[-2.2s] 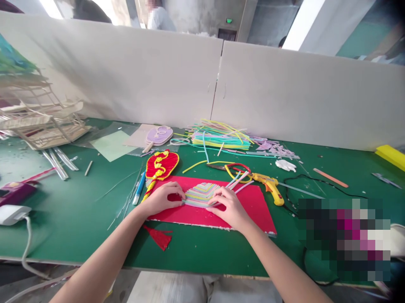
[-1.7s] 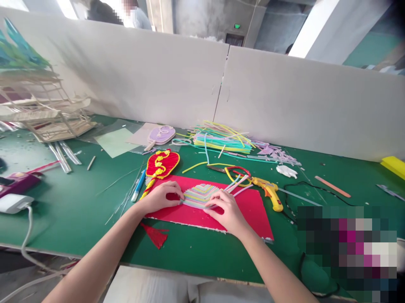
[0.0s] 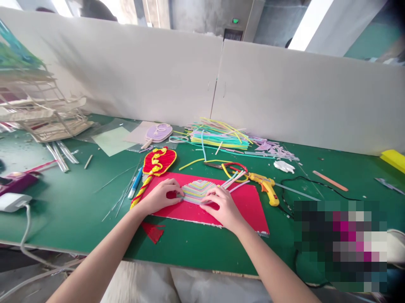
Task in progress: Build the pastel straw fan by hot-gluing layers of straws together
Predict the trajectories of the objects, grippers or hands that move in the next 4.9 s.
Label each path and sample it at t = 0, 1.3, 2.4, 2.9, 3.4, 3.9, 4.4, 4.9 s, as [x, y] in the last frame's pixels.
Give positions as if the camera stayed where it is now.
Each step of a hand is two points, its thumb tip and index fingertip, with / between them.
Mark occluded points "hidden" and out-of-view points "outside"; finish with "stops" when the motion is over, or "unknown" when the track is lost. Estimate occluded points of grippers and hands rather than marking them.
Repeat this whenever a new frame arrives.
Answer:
left hand: [182, 198]/[183, 197] [177, 196]/[179, 196] [199, 190]/[200, 193] [194, 182]/[198, 179] [191, 181]/[196, 183] [190, 195]/[198, 186] [187, 212]/[195, 204] [193, 204]/[196, 206]
right hand: [202, 205]/[202, 204] [203, 204]/[204, 202] [220, 191]/[219, 191] [222, 196]/[222, 196] [222, 197]/[221, 199] [219, 203]/[219, 206] stops

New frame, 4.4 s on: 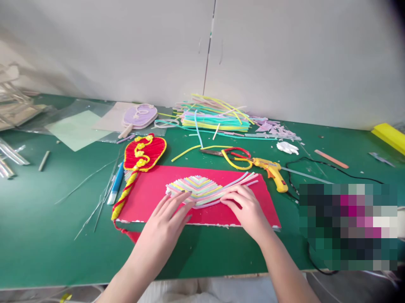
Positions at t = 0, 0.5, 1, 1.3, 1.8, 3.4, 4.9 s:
pastel striped straw fan: [198, 189] [202, 189] [201, 188] [201, 189] [201, 188] [207, 192] [209, 181]
yellow hot glue gun: [273, 171] [273, 171] [273, 171] [273, 171] [273, 171] [275, 149] hidden
left hand: [187, 215]/[196, 204] [194, 203]/[197, 205] [192, 202]/[195, 203] [192, 202]/[194, 204] [192, 201]/[194, 204] [201, 191]/[209, 180] [187, 192]/[205, 182]
right hand: [224, 199]/[222, 202] [225, 199]/[222, 201] [225, 199]/[223, 202] [225, 199]/[223, 202] [225, 199]/[222, 202] [275, 168]/[280, 155] unknown

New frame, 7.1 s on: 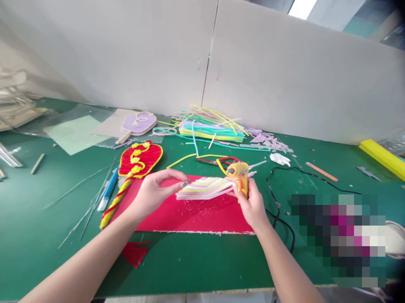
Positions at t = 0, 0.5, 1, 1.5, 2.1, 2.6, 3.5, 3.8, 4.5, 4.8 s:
pastel striped straw fan: [204, 188] [209, 186] [205, 185] [203, 184] [203, 187] [200, 187] [197, 182] [197, 180] stops
yellow hot glue gun: [239, 174] [240, 173] [238, 177] [237, 177] [233, 180] [237, 181] [231, 179] stops
left hand: [186, 183]/[184, 182] [193, 200]/[205, 193] [192, 192]/[201, 186] [193, 190]/[198, 186] [191, 191]/[197, 186] [183, 192]/[196, 187] [187, 187]/[193, 180] [186, 185]/[192, 179] stops
right hand: [234, 187]/[235, 181] [235, 187]/[235, 180] [234, 192]/[237, 186] [226, 191]/[234, 187] [225, 194]/[231, 189] [227, 195]/[232, 188] [224, 192]/[233, 190] [226, 191]/[232, 189] [228, 191]/[233, 185] [229, 191]/[233, 184]

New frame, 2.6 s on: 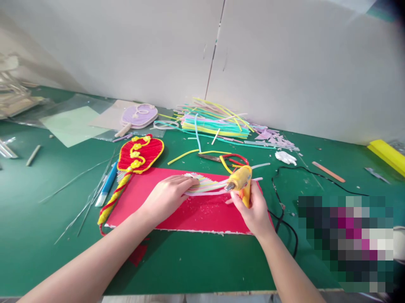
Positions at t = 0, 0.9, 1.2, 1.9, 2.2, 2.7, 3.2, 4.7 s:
pastel striped straw fan: [202, 184] [200, 180] [200, 177] stops
yellow hot glue gun: [242, 179] [235, 177] [235, 176] [236, 176] [236, 175] [237, 175] [240, 174] [247, 172]
left hand: [185, 190]/[198, 184] [189, 184]/[196, 178] [188, 183]/[195, 176] [187, 182]/[193, 176] stops
right hand: [232, 194]/[237, 187] [228, 190]/[237, 189] [230, 190]/[236, 188] [233, 190]/[237, 183] [233, 189]/[237, 183] [235, 189]/[238, 183] [237, 187]/[241, 186] [242, 185]/[246, 183]

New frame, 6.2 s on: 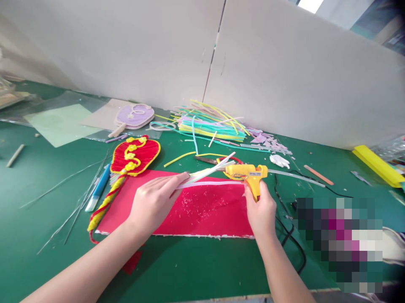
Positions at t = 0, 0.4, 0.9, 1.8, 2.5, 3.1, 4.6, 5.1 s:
pastel striped straw fan: [196, 177] [196, 177] [197, 178] [177, 212] [175, 211] stops
yellow hot glue gun: [251, 174] [251, 173] [264, 173] [261, 187] stops
left hand: [181, 185]/[188, 178] [181, 185]/[188, 178] [179, 186]/[187, 179] [161, 240]/[170, 234] [170, 233]/[173, 231] [168, 230]/[171, 231] [178, 268]/[182, 236] [180, 265]/[181, 235]
right hand: [247, 187]/[250, 182] [248, 186]/[252, 182] [251, 183]/[262, 184] [233, 221]/[230, 219] [213, 222]/[211, 225] [211, 219]/[207, 218] stops

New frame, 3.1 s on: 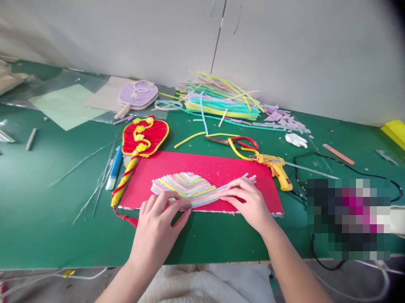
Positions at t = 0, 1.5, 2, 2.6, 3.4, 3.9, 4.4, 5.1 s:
left hand: [184, 206]/[187, 206] [195, 237]/[197, 211] [197, 235]/[196, 210] [178, 229]/[187, 217] [187, 205]/[191, 204] [187, 204]/[192, 204] [188, 205]/[192, 204] [166, 198]/[170, 200]

